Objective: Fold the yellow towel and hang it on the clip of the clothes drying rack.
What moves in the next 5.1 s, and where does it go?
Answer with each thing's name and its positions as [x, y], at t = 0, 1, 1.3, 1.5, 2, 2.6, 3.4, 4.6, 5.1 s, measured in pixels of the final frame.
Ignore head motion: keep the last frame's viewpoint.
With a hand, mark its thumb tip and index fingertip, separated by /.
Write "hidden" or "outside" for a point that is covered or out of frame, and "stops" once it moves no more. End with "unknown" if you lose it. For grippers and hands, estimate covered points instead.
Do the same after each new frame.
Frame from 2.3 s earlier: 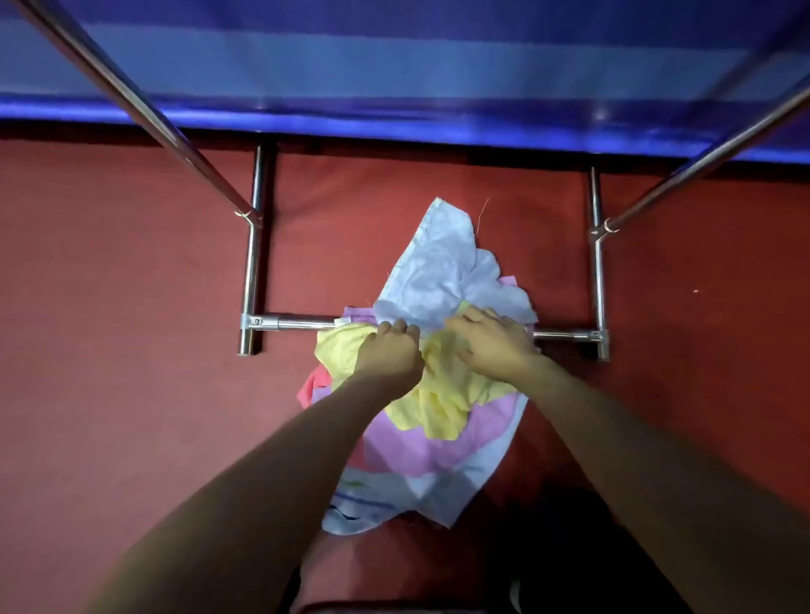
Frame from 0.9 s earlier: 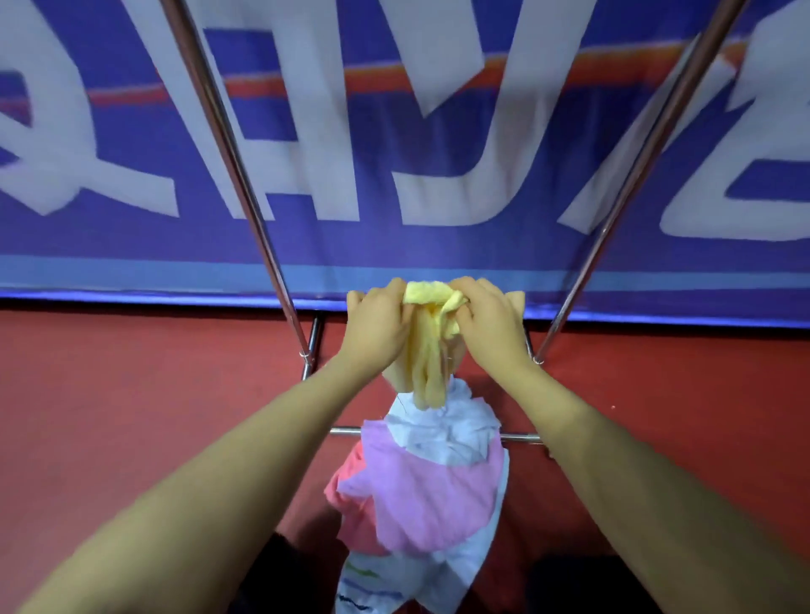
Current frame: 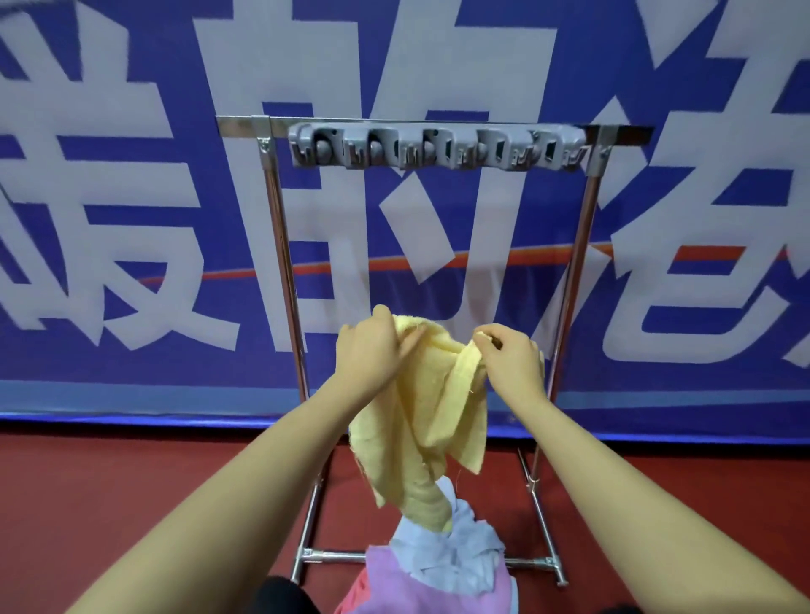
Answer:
yellow towel: [421, 408] [421, 395] [418, 369] [414, 359] [397, 380] [417, 350] [415, 371] [427, 395] [419, 384]
left hand: [419, 320]/[389, 331] [421, 301]/[438, 297] [407, 271]/[423, 266] [389, 268]/[395, 272] [408, 295]/[405, 284] [367, 303]/[368, 295] [369, 273]/[364, 264] [403, 272]/[425, 264] [361, 272]/[388, 267]
right hand: [479, 335]/[468, 341] [445, 287]/[456, 268] [445, 305]/[443, 314] [473, 283]/[461, 276] [443, 286]/[426, 281] [479, 269]/[463, 263] [414, 280]/[410, 285] [439, 293]/[434, 303] [470, 285]/[466, 260]

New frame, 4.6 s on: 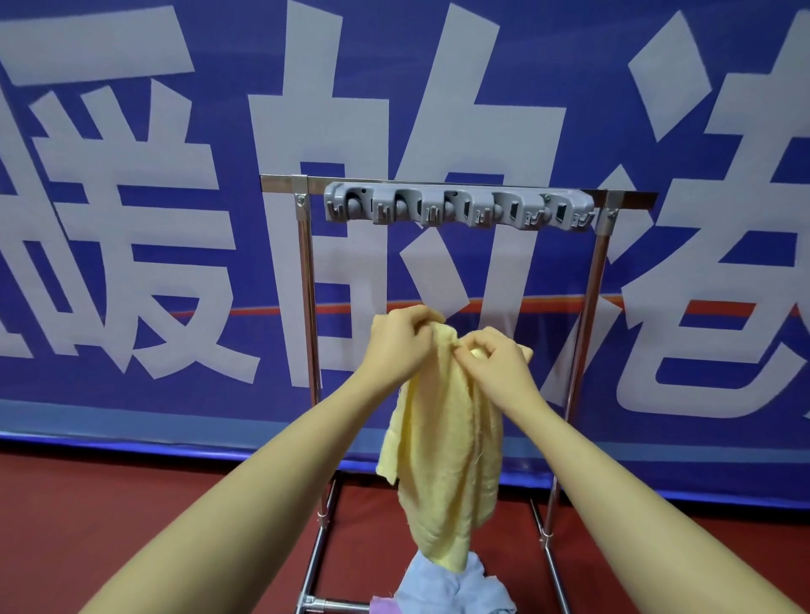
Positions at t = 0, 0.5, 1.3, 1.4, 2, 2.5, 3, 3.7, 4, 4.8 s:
yellow towel: [443, 441] [435, 429] [438, 430] [427, 419] [461, 424] [439, 423] [451, 408] [444, 385] [443, 390] [430, 385]
left hand: [424, 322]/[444, 316] [385, 320]/[409, 316] [425, 315]/[430, 321] [412, 316]/[424, 318] [415, 306]/[442, 285] [436, 323]/[425, 338] [391, 272]/[405, 265] [352, 296]/[348, 285] [341, 304]/[348, 312] [326, 294]/[333, 293]
right hand: [456, 343]/[452, 352] [486, 336]/[482, 312] [468, 318]/[471, 334] [474, 309]/[483, 338] [454, 313]/[448, 300] [460, 295]/[460, 310] [531, 298]/[522, 283] [571, 316]/[569, 289] [566, 316]/[560, 310] [556, 301]/[547, 301]

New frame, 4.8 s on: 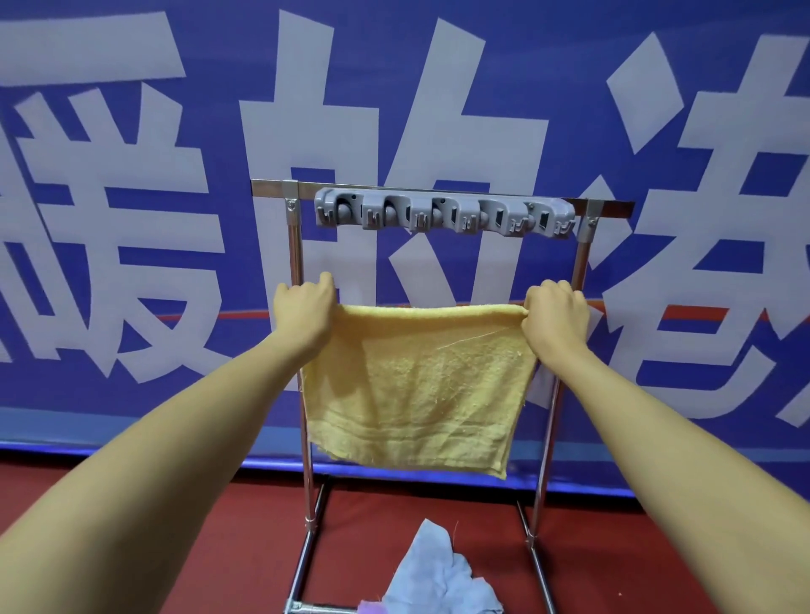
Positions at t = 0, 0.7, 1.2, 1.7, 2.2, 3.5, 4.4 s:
yellow towel: [418, 386] [420, 406] [420, 397] [417, 393] [419, 392] [435, 432] [472, 395]
left hand: [316, 298]/[323, 296] [319, 316]/[322, 320] [310, 311]/[316, 319] [304, 314]/[310, 316] [302, 316]/[307, 316] [443, 333]/[443, 321] [426, 360]/[419, 365]
right hand: [539, 305]/[531, 305] [532, 325]/[525, 318] [540, 311]/[531, 310] [534, 312]/[528, 311] [543, 319]/[533, 313] [445, 332]/[449, 323] [495, 290]/[493, 290]

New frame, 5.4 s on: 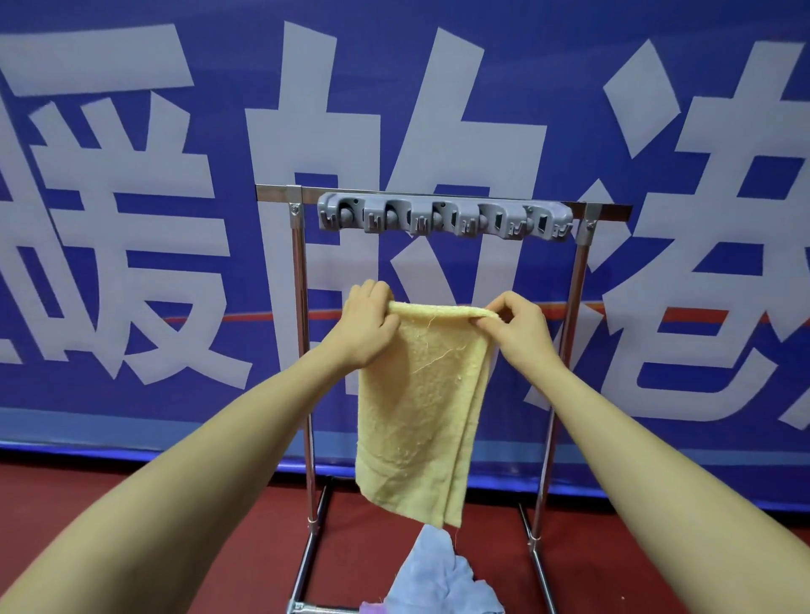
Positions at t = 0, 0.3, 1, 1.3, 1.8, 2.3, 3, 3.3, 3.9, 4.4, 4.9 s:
yellow towel: [421, 408] [422, 401] [428, 418] [437, 405] [437, 427] [420, 401] [455, 398] [452, 389] [446, 348] [404, 355] [369, 359]
left hand: [392, 310]/[389, 312] [409, 310]/[399, 310] [398, 312]/[402, 305] [419, 305]/[423, 304] [435, 325]/[438, 315] [430, 329]/[429, 325] [424, 322]/[423, 315] [427, 314]/[414, 311] [449, 337]/[437, 318] [398, 313]/[403, 304] [361, 308]/[369, 305]
right hand: [476, 315]/[481, 316] [493, 323]/[469, 310] [434, 324]/[431, 324] [426, 323]/[419, 315] [447, 320]/[422, 320] [451, 324]/[447, 319] [462, 306]/[461, 299] [464, 305]/[460, 284] [468, 240]/[458, 226] [477, 322]/[469, 274] [407, 311]/[397, 296]

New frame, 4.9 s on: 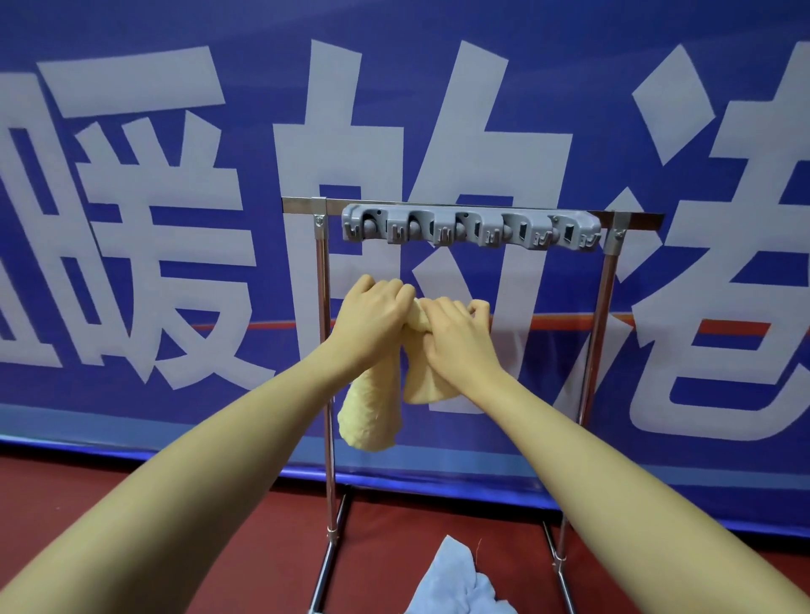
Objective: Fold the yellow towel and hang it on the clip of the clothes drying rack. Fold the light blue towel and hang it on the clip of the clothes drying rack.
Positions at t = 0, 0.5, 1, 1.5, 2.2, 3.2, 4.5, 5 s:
yellow towel: [392, 371] [373, 284] [349, 221] [348, 207] [347, 257] [343, 263] hidden hidden
light blue towel: [456, 582] [456, 582] [456, 582] [456, 582] [456, 582] [456, 582] [456, 582] [451, 559]
left hand: [384, 319]/[393, 317] [343, 287]/[342, 274] [317, 231]/[321, 211] [318, 219]/[322, 199] [338, 238]/[349, 219] [337, 305]/[324, 280] [430, 545]/[430, 539] outside/[439, 608]
right hand: [430, 323]/[421, 308] [421, 280]/[405, 265] [367, 224]/[367, 214] [384, 220]/[376, 205] [372, 256]/[368, 225] [360, 300]/[370, 291] [466, 545]/[456, 545] outside

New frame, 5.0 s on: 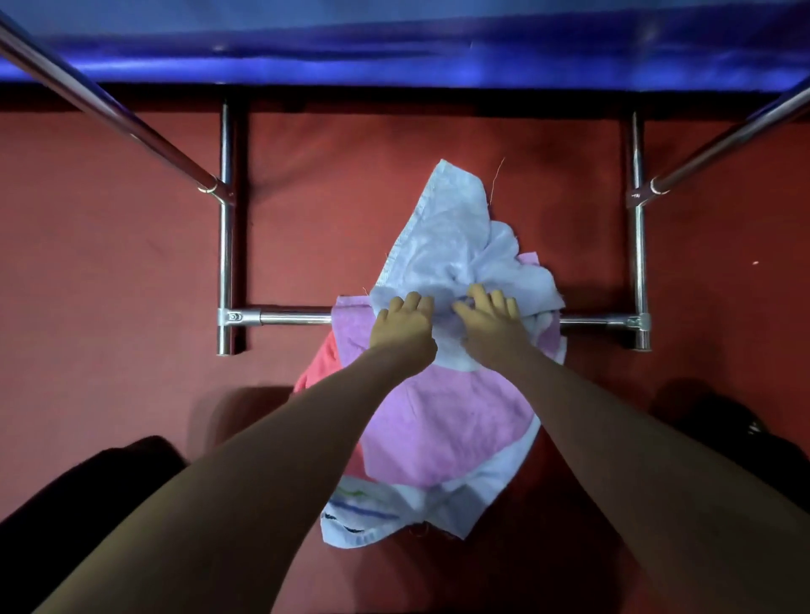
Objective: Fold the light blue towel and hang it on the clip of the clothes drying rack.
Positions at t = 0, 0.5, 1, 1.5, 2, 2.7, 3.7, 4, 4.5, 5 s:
light blue towel: [453, 266] [469, 322] hidden hidden hidden hidden hidden hidden hidden hidden
left hand: [424, 333]/[426, 299] [443, 289]/[448, 291] unknown
right hand: [478, 366]/[468, 337] [489, 322]/[469, 293] unknown

